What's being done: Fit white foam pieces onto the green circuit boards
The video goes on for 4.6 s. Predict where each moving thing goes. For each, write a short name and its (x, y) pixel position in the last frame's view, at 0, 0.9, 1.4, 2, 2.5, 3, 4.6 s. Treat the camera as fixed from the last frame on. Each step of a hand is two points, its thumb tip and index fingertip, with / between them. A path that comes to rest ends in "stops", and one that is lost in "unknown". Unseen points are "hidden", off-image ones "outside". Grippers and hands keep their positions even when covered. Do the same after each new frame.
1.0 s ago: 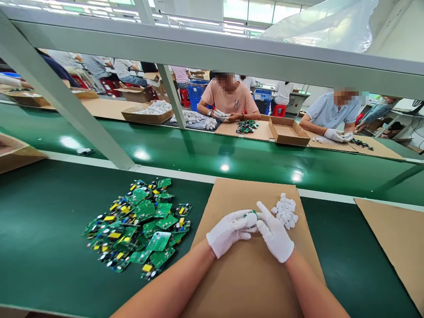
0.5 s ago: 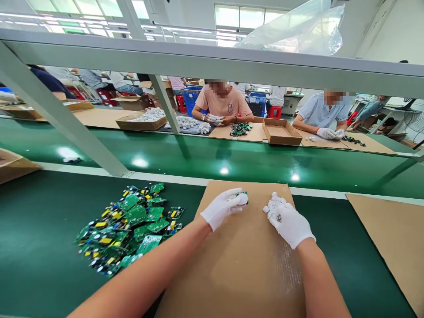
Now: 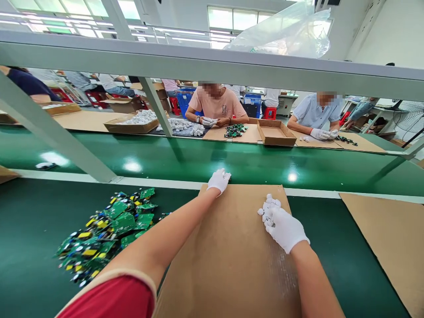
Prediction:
green circuit board with white foam: (224, 174) (104, 168) stops
bunch of white foam pieces: (269, 208) (269, 212) (268, 215) (261, 216) (262, 217) (261, 219) (251, 212)
left hand: (232, 175)/(227, 170) (245, 224)/(251, 212) (245, 222)/(251, 212) (262, 221)/(264, 220) (258, 223)/(260, 207) (254, 227)/(266, 223) (259, 222)/(258, 218)
right hand: (270, 225)/(264, 211) (270, 230)/(273, 232) (268, 211)/(271, 219) (265, 209)/(261, 208) (270, 200)/(266, 204) (269, 212)/(262, 203) (252, 218)/(258, 211)

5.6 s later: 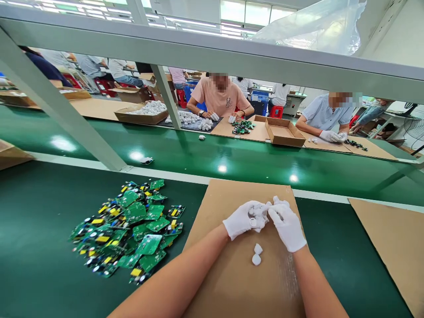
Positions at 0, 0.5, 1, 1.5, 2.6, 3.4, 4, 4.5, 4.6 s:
left hand: (266, 227)/(261, 214) (265, 211)/(263, 222) (262, 206)/(258, 214) (252, 196)/(250, 192) (259, 210)/(261, 214) (254, 203)/(258, 205) stops
right hand: (268, 213)/(266, 211) (264, 219)/(263, 207) (263, 211)/(264, 203) (264, 209)/(263, 200) (268, 214)/(268, 215) (281, 209)/(278, 204) (286, 209)/(287, 206) (293, 202)/(292, 201) (285, 207)/(287, 204)

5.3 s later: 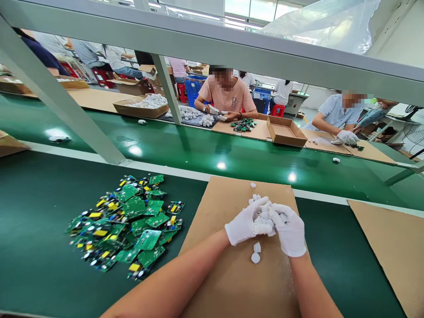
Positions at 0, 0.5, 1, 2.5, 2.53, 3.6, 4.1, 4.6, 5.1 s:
left hand: (273, 229)/(269, 200) (264, 213)/(264, 206) unknown
right hand: (271, 212)/(273, 208) (291, 199)/(287, 199) (261, 223)/(264, 203) (261, 219)/(263, 203) (260, 220)/(263, 203) (271, 208)/(265, 207) (285, 200)/(281, 193) (260, 217)/(256, 212) (268, 207)/(266, 208)

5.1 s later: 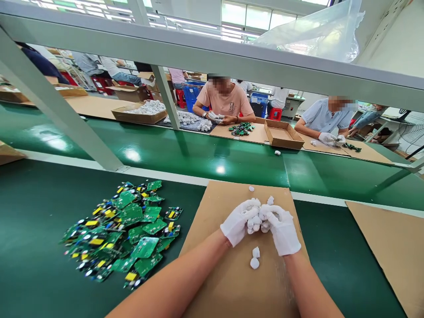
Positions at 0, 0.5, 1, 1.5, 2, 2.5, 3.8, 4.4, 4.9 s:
bunch of white foam pieces: (260, 218) (260, 216) (261, 216) (262, 215) (261, 217) (262, 216) (268, 215) stops
left hand: (260, 207)/(260, 208) (266, 219)/(261, 215) (254, 207)/(257, 201) (257, 204)/(261, 204) (258, 207)/(260, 207) (259, 206)/(261, 203) (243, 209)/(249, 196) (247, 201)/(247, 192) unknown
right hand: (266, 211)/(265, 211) (265, 212)/(266, 212) (288, 204)/(289, 196) (259, 220)/(261, 204) (275, 208)/(270, 200) (272, 210)/(271, 210) (274, 222)/(272, 216) (287, 210)/(281, 205) (266, 288)/(271, 254)

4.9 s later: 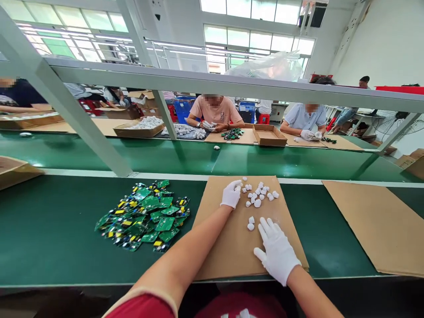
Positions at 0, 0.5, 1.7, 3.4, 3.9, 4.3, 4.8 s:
bunch of white foam pieces: (260, 193) (260, 193) (260, 193) (260, 193) (248, 194) (254, 184) (254, 184)
right hand: (259, 242)/(261, 220) (258, 247)/(260, 223) (284, 261)/(280, 247) (264, 198)/(265, 195) (250, 190)/(249, 190) (252, 194)/(252, 192) (249, 198)/(250, 198)

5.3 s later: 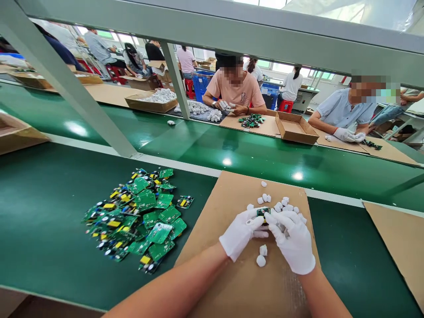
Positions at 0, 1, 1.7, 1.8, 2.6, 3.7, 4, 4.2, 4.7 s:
green circuit board: (263, 214) (268, 219) (267, 221) (267, 221) (272, 221) (246, 195) (246, 166) (240, 163) (230, 163)
left hand: (267, 216)/(272, 212) (271, 220)/(270, 229) (275, 227)/(269, 232) (274, 224)/(270, 229) (272, 222)/(274, 228) (252, 194)/(251, 193) (253, 168)/(245, 161) (246, 162)/(240, 156) (197, 198)/(200, 192)
right hand: (274, 223)/(271, 211) (267, 228)/(271, 205) (270, 233)/(272, 203) (264, 229)/(266, 204) (265, 226)/(262, 211) (265, 254)/(264, 239) (262, 257)/(257, 254) (264, 240)/(259, 240) (261, 235)/(256, 231)

